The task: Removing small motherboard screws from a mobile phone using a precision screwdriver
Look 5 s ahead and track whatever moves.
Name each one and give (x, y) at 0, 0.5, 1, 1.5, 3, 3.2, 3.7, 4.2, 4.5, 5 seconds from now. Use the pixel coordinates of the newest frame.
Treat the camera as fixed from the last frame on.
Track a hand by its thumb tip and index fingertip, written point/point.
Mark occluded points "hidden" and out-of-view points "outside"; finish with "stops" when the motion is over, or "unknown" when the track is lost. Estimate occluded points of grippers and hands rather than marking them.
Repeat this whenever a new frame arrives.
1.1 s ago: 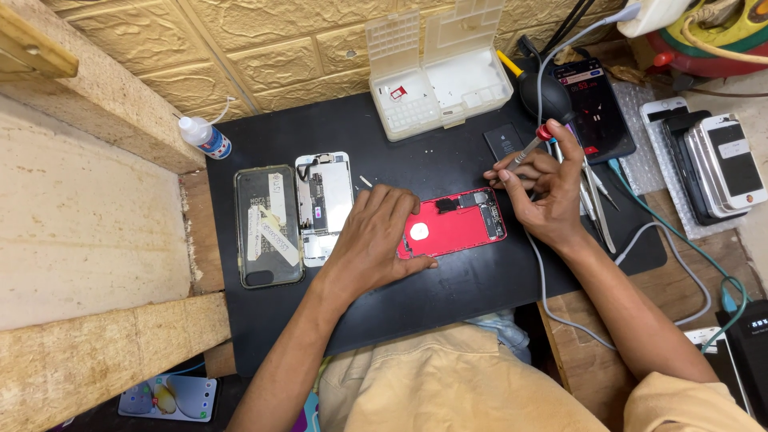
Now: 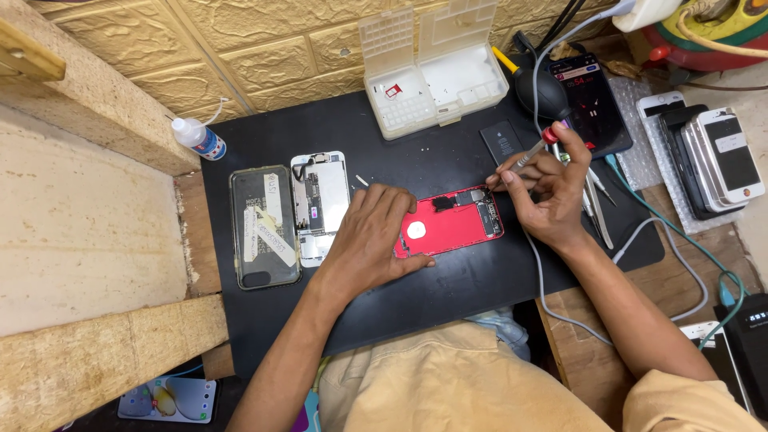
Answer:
precision screwdriver with red cap: (528, 156) (473, 129) (492, 122) (519, 170) (520, 176) (519, 177) (517, 177) (532, 163) (523, 168) (526, 165)
right hand: (507, 173)/(560, 122) (468, 144)/(482, 107) (480, 136)/(506, 97) (506, 183)/(544, 140) (517, 185)/(545, 149) (518, 186)/(541, 152) (502, 190)/(541, 151) (511, 178)/(564, 130) (503, 186)/(552, 138) (506, 182)/(556, 133)

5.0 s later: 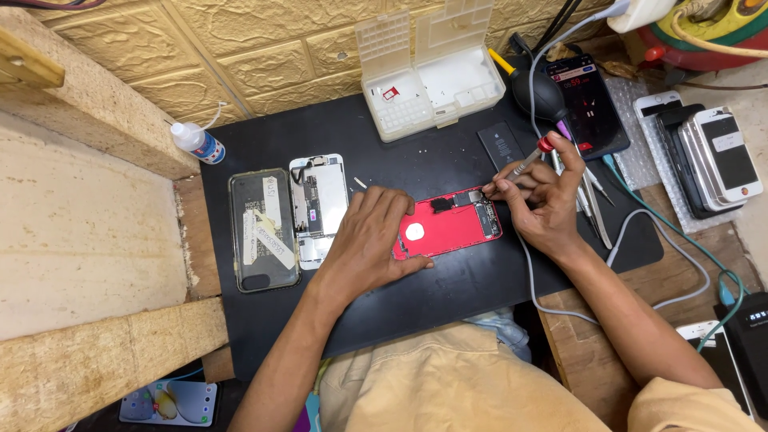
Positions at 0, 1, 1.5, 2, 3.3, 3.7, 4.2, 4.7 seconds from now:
right hand: (503, 182)/(553, 133) (499, 190)/(543, 145) (499, 190)/(543, 148) (498, 191)/(543, 149) (496, 193)/(543, 147) (503, 188)/(549, 142) (504, 185)/(555, 137) (505, 178)/(558, 124)

